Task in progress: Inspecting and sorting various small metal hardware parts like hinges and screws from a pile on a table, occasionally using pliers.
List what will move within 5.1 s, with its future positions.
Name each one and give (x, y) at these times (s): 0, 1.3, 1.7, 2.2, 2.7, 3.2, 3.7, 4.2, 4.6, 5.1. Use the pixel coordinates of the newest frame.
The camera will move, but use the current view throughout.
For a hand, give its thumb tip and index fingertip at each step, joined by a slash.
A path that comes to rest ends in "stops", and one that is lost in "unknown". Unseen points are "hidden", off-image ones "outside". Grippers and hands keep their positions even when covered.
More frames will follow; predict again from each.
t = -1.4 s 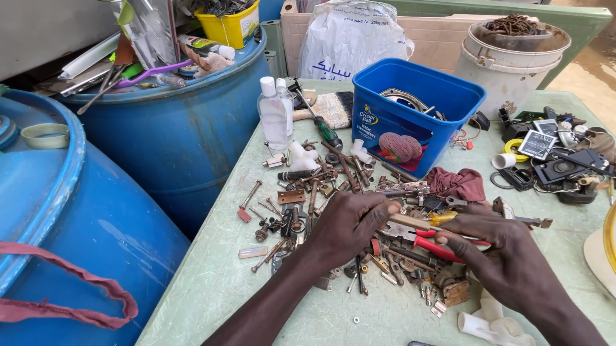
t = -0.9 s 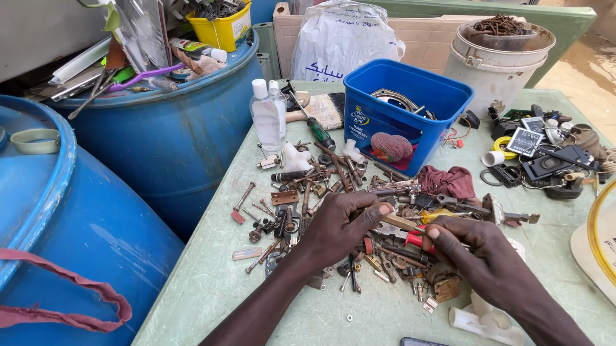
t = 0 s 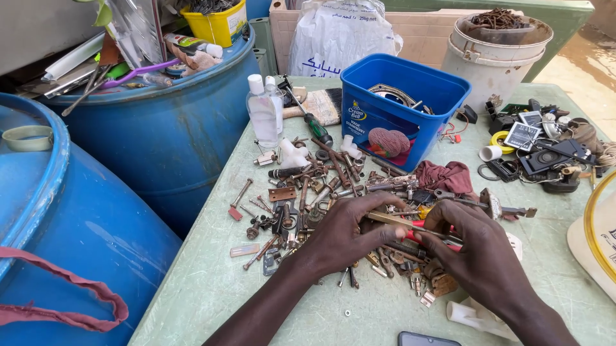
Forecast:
long brass hex coupling: (389, 219) (388, 235) (390, 230) (392, 233) (392, 230) (393, 232) (392, 230) (391, 231) (390, 232) (387, 226)
left hand: (402, 229)/(406, 215) (402, 235)/(394, 241) (402, 230)/(394, 238) (402, 244)/(404, 231) (400, 229)/(397, 234) (401, 228)/(389, 246) (399, 223)/(379, 237) (398, 221)/(369, 244) (398, 224)/(376, 240) (401, 233)/(390, 223)
right hand: (419, 235)/(433, 238) (418, 244)/(426, 247) (419, 244)/(411, 235) (422, 245)/(430, 247) (427, 241)/(411, 231) (419, 238)/(430, 240) (418, 240)/(415, 239) (416, 240)/(423, 245) (417, 238)/(429, 244) (419, 233)/(429, 239)

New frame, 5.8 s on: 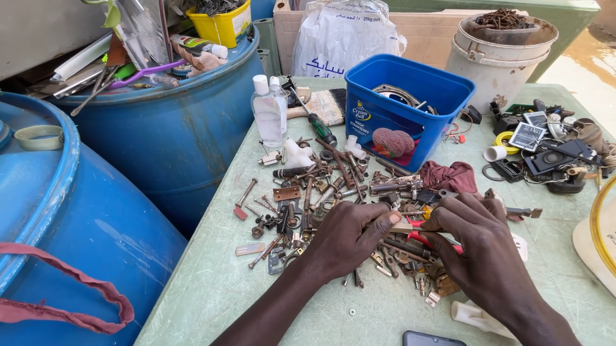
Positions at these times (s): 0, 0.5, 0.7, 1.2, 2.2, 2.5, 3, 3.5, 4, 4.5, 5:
hooked metal rod: (435, 230) (440, 230) (440, 229) (438, 231) (447, 229) (454, 229) (441, 232) (439, 234) (446, 232) (444, 233) (439, 227)
left hand: (403, 220)/(397, 230) (405, 243)/(400, 211) (400, 221)/(382, 234) (410, 236)/(404, 219) (396, 211)/(385, 243) (401, 221)/(392, 234) (404, 218)/(398, 233) (407, 239)/(401, 225) (416, 233)/(405, 231) (412, 229)/(403, 229) (410, 225)/(402, 224)
right hand: (423, 232)/(432, 238) (424, 232)/(433, 239) (423, 232)/(433, 239) (422, 233)/(431, 238) (435, 232)/(436, 234) (442, 230)/(442, 233) (431, 234)/(436, 238) (423, 240)/(424, 235) (425, 234)/(441, 237) (424, 240)/(434, 233) (424, 237)/(421, 219)

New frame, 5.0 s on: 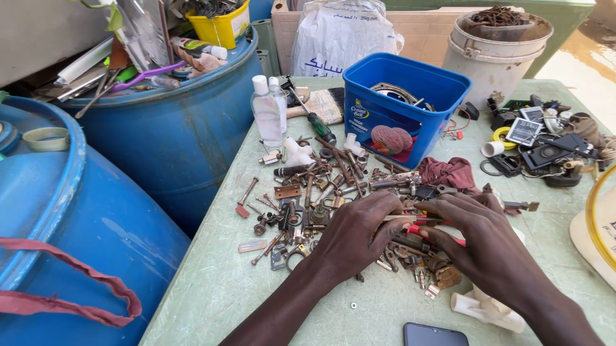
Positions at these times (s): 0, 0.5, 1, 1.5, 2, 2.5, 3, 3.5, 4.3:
left hand: (407, 219)/(400, 218) (406, 219)/(402, 217) (408, 222)/(403, 217) (410, 223)/(405, 216) (407, 220)/(400, 217) (403, 217)/(397, 219) (402, 216)/(397, 221) (413, 240)/(408, 213) (401, 232)/(402, 210)
right hand: (422, 231)/(418, 213) (425, 228)/(416, 212) (429, 230)/(416, 218) (427, 228)/(418, 219) (428, 226)/(424, 224) (428, 228)/(422, 221) (423, 232)/(416, 214) (431, 228)/(438, 227) (429, 221)/(434, 226)

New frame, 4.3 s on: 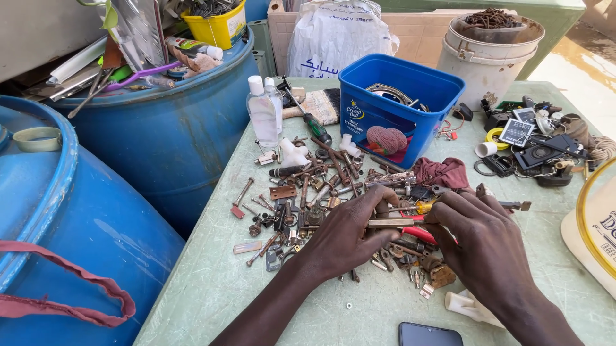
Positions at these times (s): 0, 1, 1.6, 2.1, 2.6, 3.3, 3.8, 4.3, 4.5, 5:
long brass hex coupling: (391, 223) (383, 206) (380, 203) (377, 202) (388, 212) (387, 207) (358, 179) (361, 175) (349, 168) (423, 125)
hooked metal rod: (437, 223) (451, 212) (436, 210) (428, 213) (421, 212) (406, 219) (445, 61) hidden hidden hidden
left hand: (397, 232)/(398, 210) (377, 196)/(376, 222) (377, 208)/(384, 199) (377, 206)/(382, 198) (402, 235)/(410, 203) (390, 223)/(401, 192) (358, 181)/(371, 181) (361, 181)/(369, 176) (356, 177)/(359, 167) (372, 195)/(388, 195)
right hand: (425, 222)/(430, 226) (444, 210)/(453, 221) (432, 219)/(425, 211) (454, 200)/(439, 195) (444, 203)/(427, 198) (415, 227)/(407, 207) (457, 65)/(446, 61) (434, 87)/(424, 79) (374, 185)/(368, 165) (422, 131)/(401, 142)

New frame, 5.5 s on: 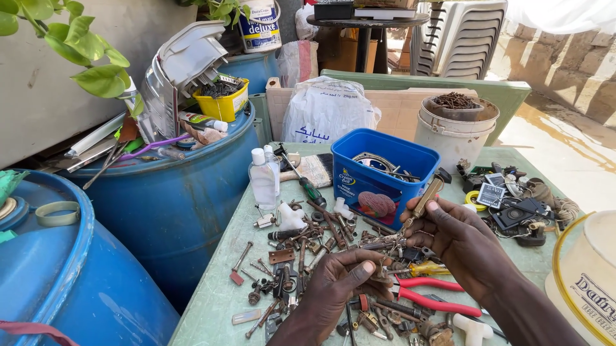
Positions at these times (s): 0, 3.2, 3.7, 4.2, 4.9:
long brass hex coupling: (427, 197) hidden hidden hidden (403, 278)
left hand: (373, 263)/(389, 259) (352, 264)/(353, 201) (342, 267)/(347, 213) (357, 257)/(370, 232) (405, 285)/(410, 265)

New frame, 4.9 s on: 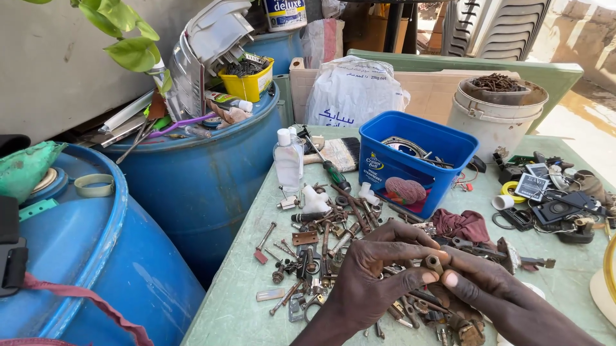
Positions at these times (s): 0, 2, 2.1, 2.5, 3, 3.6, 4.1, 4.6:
small bent brass strip: hidden hidden hidden hidden hidden (411, 283) (467, 258) hidden
left hand: (436, 270)/(443, 250) (395, 308)/(404, 298) (399, 330)/(405, 310) (379, 299)/(394, 299) (394, 308)/(391, 308) (411, 286)/(412, 279) (335, 224)/(337, 214) (323, 243)/(331, 219)

